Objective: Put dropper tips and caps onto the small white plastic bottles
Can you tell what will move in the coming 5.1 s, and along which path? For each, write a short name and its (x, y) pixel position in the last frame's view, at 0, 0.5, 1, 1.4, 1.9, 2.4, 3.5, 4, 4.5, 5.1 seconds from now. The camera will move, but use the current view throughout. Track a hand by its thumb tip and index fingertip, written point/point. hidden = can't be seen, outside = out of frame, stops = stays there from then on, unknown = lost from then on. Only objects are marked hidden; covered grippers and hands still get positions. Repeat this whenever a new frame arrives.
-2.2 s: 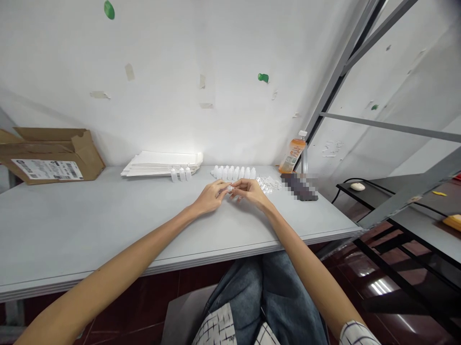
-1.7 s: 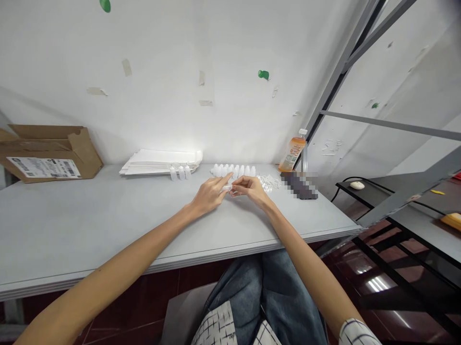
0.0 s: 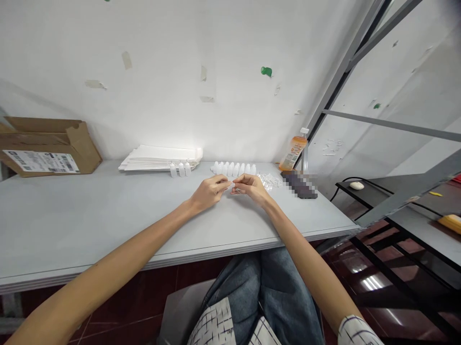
small white bottle cap: hidden hidden hidden hidden hidden (263, 181) (233, 183) (230, 187) stops
left hand: (226, 186)/(233, 187) (232, 181)/(234, 179) (232, 186)/(233, 183) (231, 188)/(232, 182) (223, 187)/(225, 182) (224, 188)/(225, 184) (232, 184)/(234, 186) (229, 184)/(231, 183) (237, 194)/(235, 189) (233, 194)/(234, 195)
right hand: (235, 186)/(237, 183) (236, 181)/(237, 177) (233, 185)/(232, 185) (233, 182)/(231, 184) (267, 177)/(260, 175) (260, 180)/(256, 181) (236, 182)/(238, 182) (234, 186)/(232, 185) (231, 184)/(235, 194) (231, 184)/(235, 196)

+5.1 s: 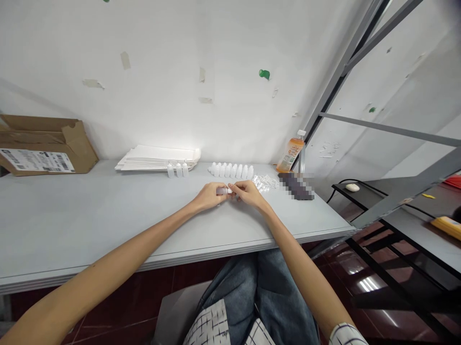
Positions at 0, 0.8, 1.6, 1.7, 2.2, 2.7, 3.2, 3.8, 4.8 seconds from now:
small white bottle cap: (229, 191) (230, 187) (230, 191) (228, 190) (229, 191) (229, 191) (229, 192) (229, 187) (226, 178)
left hand: (230, 195)/(231, 195) (229, 190)/(225, 195) (229, 194)/(232, 193) (229, 193)/(231, 194) (230, 194)/(228, 197) (230, 194)/(225, 197) (231, 195)/(228, 197) (231, 191)/(225, 194) (230, 183)/(223, 189)
right hand: (228, 185)/(231, 197) (233, 180)/(231, 188) (229, 185)/(233, 197) (228, 186)/(232, 194) (227, 187)/(232, 195) (227, 185)/(235, 196) (228, 184)/(237, 196) (230, 180)/(237, 194) (232, 180)/(233, 186)

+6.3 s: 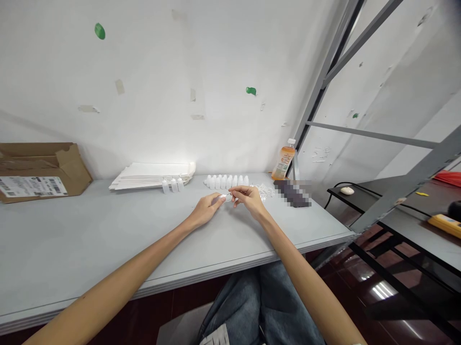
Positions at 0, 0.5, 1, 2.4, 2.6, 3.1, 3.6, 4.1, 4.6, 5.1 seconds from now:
left hand: (225, 197)/(226, 203) (225, 197)/(226, 203) (225, 197)/(225, 204) (224, 197)/(224, 204) (224, 197)/(225, 204) (225, 197)/(225, 204) (223, 200)/(223, 203) (223, 200)/(224, 202) (221, 200)/(225, 197) (215, 193)/(218, 188)
right hand: (232, 192)/(229, 192) (230, 194)/(228, 195) (230, 194)/(228, 196) (229, 194)/(226, 196) (229, 196)/(225, 197) (228, 195)/(227, 197) (227, 199)/(226, 202) (227, 198)/(227, 201) (229, 193)/(229, 194) (227, 187)/(229, 191)

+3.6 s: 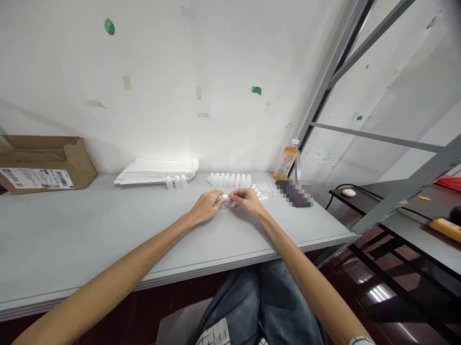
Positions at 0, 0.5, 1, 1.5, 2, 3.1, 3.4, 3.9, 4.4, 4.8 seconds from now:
small white plastic bottle: (220, 199) (220, 198) (222, 196) (223, 198) (191, 180) stops
small white bottle cap: (225, 196) (225, 196) (227, 193) (229, 191) (193, 173) (188, 175) stops
left hand: (226, 198)/(225, 201) (226, 198)/(226, 200) (224, 197)/(227, 195) (218, 190)/(221, 186) (166, 158)/(170, 162) (173, 160)/(176, 165) (175, 162)/(178, 166) (194, 171)/(196, 176) (210, 190)/(211, 194) (209, 190)/(210, 194)
right hand: (229, 196)/(229, 200) (229, 195)/(229, 199) (232, 191)/(231, 192) (230, 185)/(231, 189) (197, 169)/(196, 172) (191, 173)/(189, 175) (191, 172)/(189, 175) (222, 175)/(220, 173) (218, 180)/(215, 177) (216, 180)/(211, 183)

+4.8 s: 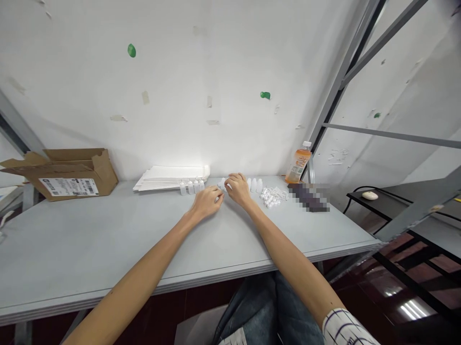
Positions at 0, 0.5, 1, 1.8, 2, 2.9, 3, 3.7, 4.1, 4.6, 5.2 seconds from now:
small white plastic bottle: (225, 184) (225, 185) (225, 199) (227, 202) (227, 202) (230, 203) (228, 201) stops
small dropper tip: hidden hidden hidden hidden hidden (264, 179) (252, 179) (236, 195) (233, 198) (232, 200) (231, 201)
small white bottle cap: hidden hidden hidden hidden hidden (273, 185) (261, 184) (246, 199) (245, 200) (238, 201) (237, 202)
left hand: (222, 195)/(223, 199) (226, 195)/(222, 189) (226, 204)/(224, 203) (226, 208)/(226, 205) (226, 208)/(226, 206) (228, 208)/(229, 211) (228, 206)/(229, 209) (230, 204)/(231, 204) (230, 204)/(229, 206) (232, 204)/(234, 202) (228, 205)/(234, 203)
right hand: (228, 185)/(223, 187) (229, 185)/(227, 183) (263, 182)/(259, 182) (280, 193)/(277, 192) (280, 193)/(277, 192) (268, 180)/(263, 179) (255, 181)/(249, 181) (240, 195)/(234, 196) (236, 199)/(233, 200) (231, 203)/(230, 199) (230, 203)/(229, 201)

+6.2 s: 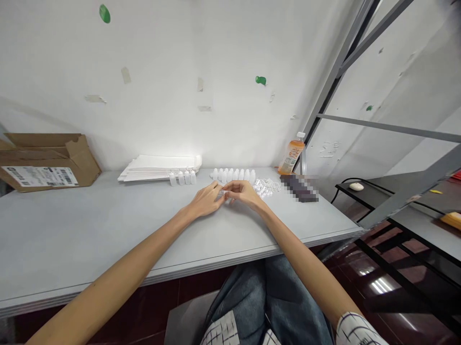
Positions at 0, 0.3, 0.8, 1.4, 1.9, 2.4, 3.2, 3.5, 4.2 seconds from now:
left hand: (225, 195)/(223, 195) (223, 194)/(221, 195) (222, 195)/(222, 195) (223, 196)/(223, 197) (223, 185)/(220, 185) (221, 183)/(217, 194) (224, 182)/(220, 188) (225, 184)/(221, 191) (223, 188)/(220, 197)

